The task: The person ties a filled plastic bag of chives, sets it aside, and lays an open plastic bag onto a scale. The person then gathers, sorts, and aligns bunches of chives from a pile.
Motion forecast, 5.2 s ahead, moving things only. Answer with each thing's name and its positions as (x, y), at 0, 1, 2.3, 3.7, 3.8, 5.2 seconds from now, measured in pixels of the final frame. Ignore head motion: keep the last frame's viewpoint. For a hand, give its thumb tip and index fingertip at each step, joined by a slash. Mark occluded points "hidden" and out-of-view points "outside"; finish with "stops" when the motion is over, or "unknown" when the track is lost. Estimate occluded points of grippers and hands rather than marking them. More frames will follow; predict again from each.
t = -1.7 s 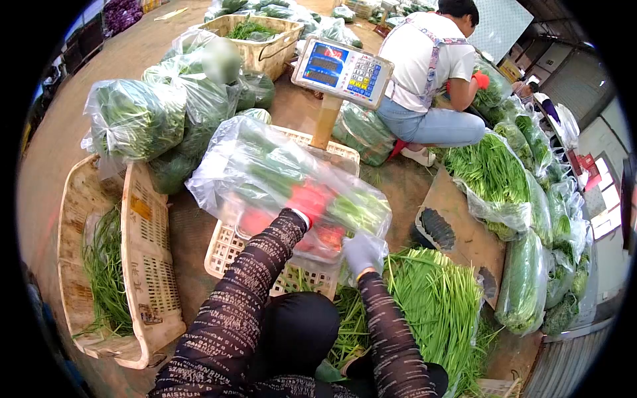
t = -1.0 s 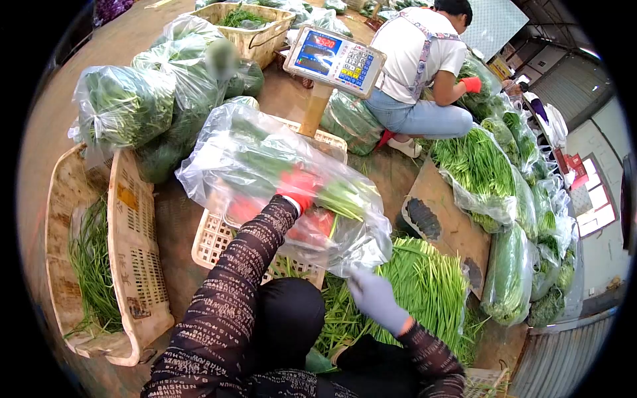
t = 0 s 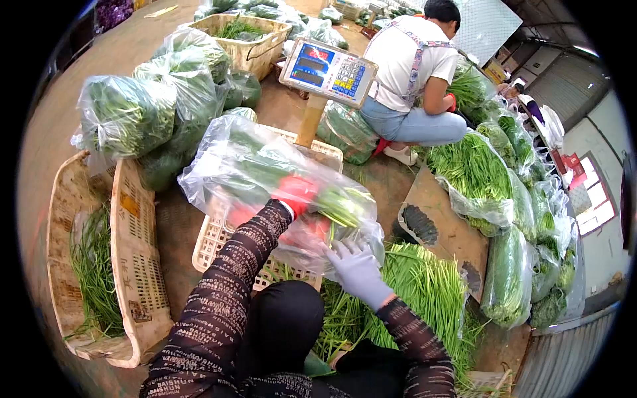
clear plastic bag: (281, 191) (316, 208) (301, 202) (302, 216) stops
left hand: (308, 195)/(315, 185) (329, 188)/(337, 185) (354, 279)/(349, 281) (363, 226)/(362, 229) (380, 244)/(380, 246) (395, 338)/(397, 333)
right hand: (337, 264)/(337, 253) (407, 281)/(408, 280) (424, 268)/(426, 250) (429, 295)/(446, 289) (423, 293)/(444, 287) (433, 336)/(431, 333)

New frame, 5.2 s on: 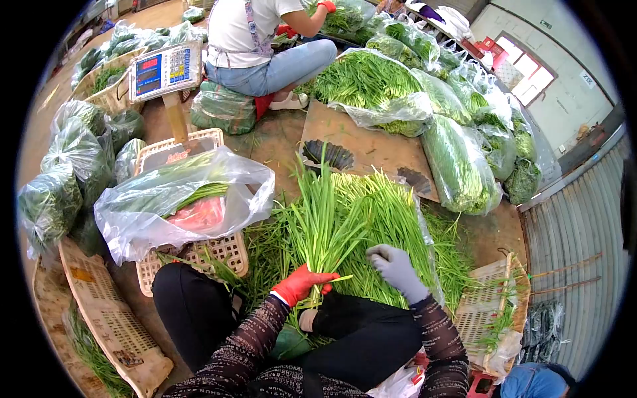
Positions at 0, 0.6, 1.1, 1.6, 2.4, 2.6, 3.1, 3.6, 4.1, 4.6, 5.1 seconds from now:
bunch of chives: (322, 231) (316, 219) (314, 223) (323, 223) (365, 219) (366, 220) (366, 224) (357, 214) (353, 213) stops
left hand: (331, 276)/(335, 270) (326, 273)/(326, 265) (322, 272)/(330, 269) (330, 270)/(334, 258) (333, 281)/(322, 253) (330, 281)/(324, 255) (353, 270)/(354, 258) (364, 255)/(353, 249) (362, 252)/(347, 246) (360, 255)/(351, 245) (352, 250)/(346, 248)
right hand: (370, 257)/(369, 254) (313, 301)/(317, 294) (329, 272)/(325, 273) (323, 276)/(330, 267) (322, 264)/(327, 249) (322, 266)/(326, 253) (329, 267)/(336, 256) (320, 272)/(329, 263) (313, 273)/(324, 264) (311, 273)/(322, 264) (307, 275)/(320, 266)

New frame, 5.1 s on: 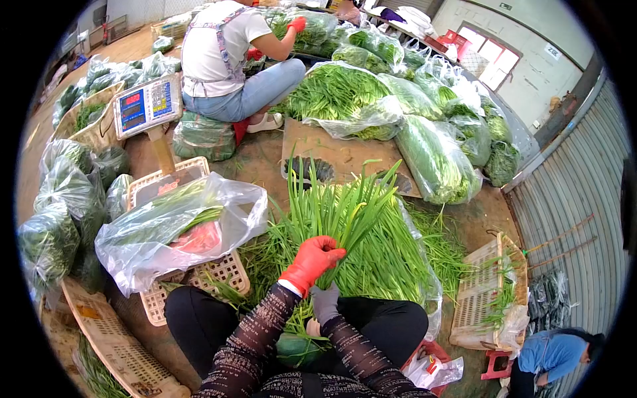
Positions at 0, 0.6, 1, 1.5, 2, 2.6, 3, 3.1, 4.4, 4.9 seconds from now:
bunch of chives: (336, 219) (335, 225) (333, 231) (337, 232) (347, 232) (348, 228) (340, 228) (341, 229) (351, 238) (380, 204)
left hand: (344, 251)/(338, 250) (335, 249)/(330, 244) (336, 249)/(337, 250) (328, 256)/(332, 252) (311, 271)/(324, 251) (337, 227)/(327, 189) (316, 207)/(297, 187) (314, 208)/(300, 192) (319, 272)/(312, 266) (156, 226)/(153, 216)
right hand: (307, 283)/(317, 273) (311, 285)/(318, 274) (308, 290)/(310, 284) (310, 289)/(319, 278) (330, 277)/(338, 267) (321, 279)/(333, 270) (316, 281)/(326, 272) (317, 282)/(325, 273) (327, 280)/(328, 271) (316, 243)/(321, 199)

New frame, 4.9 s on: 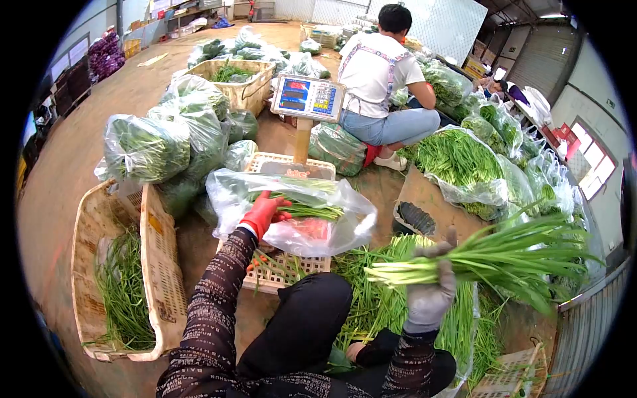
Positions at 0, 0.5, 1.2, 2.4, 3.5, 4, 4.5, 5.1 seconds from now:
clear plastic bag: (291, 211) (272, 201) (275, 200) (310, 196) stops
bunch of chives: (483, 259) (366, 182) (296, 194) stops
bunch of chives: hidden hidden hidden hidden (413, 295) (429, 292) (429, 299) (428, 313)
left hand: (283, 198)/(282, 188) (229, 175)/(245, 162) (257, 216)/(263, 189) (430, 287)/(429, 288) (414, 292)/(418, 289) (431, 310)/(432, 298) (396, 276)/(399, 277) (399, 297)/(407, 294)
right hand: (442, 264)/(453, 236) (283, 184)/(286, 173) (338, 222)/(340, 223) (452, 298)/(472, 290) (420, 282)/(425, 277) (422, 284)/(431, 271) (421, 302)/(434, 278) (420, 316)/(421, 301)

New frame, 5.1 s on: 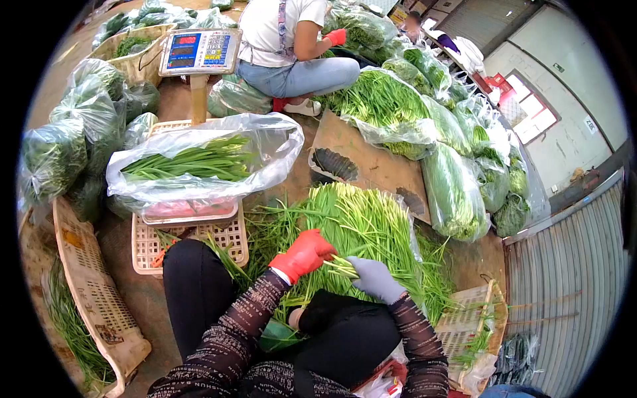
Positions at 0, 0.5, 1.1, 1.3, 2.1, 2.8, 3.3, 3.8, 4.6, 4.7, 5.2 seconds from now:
bunch of chives: (363, 274) (376, 247) (342, 263) (340, 262) (324, 247) (337, 253) (337, 257) (332, 252) (336, 249) (336, 249) (337, 255)
left hand: (325, 259)/(334, 255) (319, 261)/(335, 277) (326, 278)/(344, 295) (330, 286)/(342, 301) (327, 277)/(333, 280) (322, 284)/(332, 281) (319, 283)/(334, 282) (320, 280)/(330, 283) (332, 298)/(336, 291) (332, 299)/(336, 291) (327, 297)/(331, 292)
right hand: (354, 277)/(351, 260) (325, 291)/(318, 273) (299, 325)/(297, 315) (304, 323)/(302, 312) (335, 292)/(332, 293) (345, 274)/(341, 270) (352, 277)/(361, 277) (335, 279)/(333, 281) (359, 244)/(359, 238) (361, 234)/(360, 231) (365, 233)/(365, 234)

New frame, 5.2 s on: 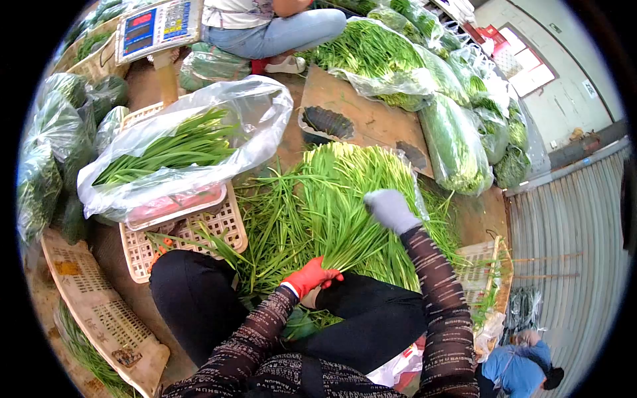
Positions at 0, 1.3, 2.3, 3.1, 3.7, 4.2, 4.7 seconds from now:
clear plastic bag: (185, 149) (185, 149) (185, 149) (185, 149) (133, 147) (154, 153) (154, 153)
bunch of chives: (343, 227) (351, 203) (399, 213) (390, 171) (159, 150) stops
left hand: (338, 273)/(340, 267) (338, 261)/(346, 258) (354, 253)/(348, 249) (272, 190)/(275, 166) (64, 169)/(69, 145) (121, 215)/(125, 182) (356, 217)/(355, 213)
right hand: (372, 201)/(372, 201) (418, 211)/(424, 205) (376, 229)/(374, 214) (377, 162)/(369, 152) (203, 132)/(195, 120) (296, 118)/(288, 104) (391, 212)/(397, 204)

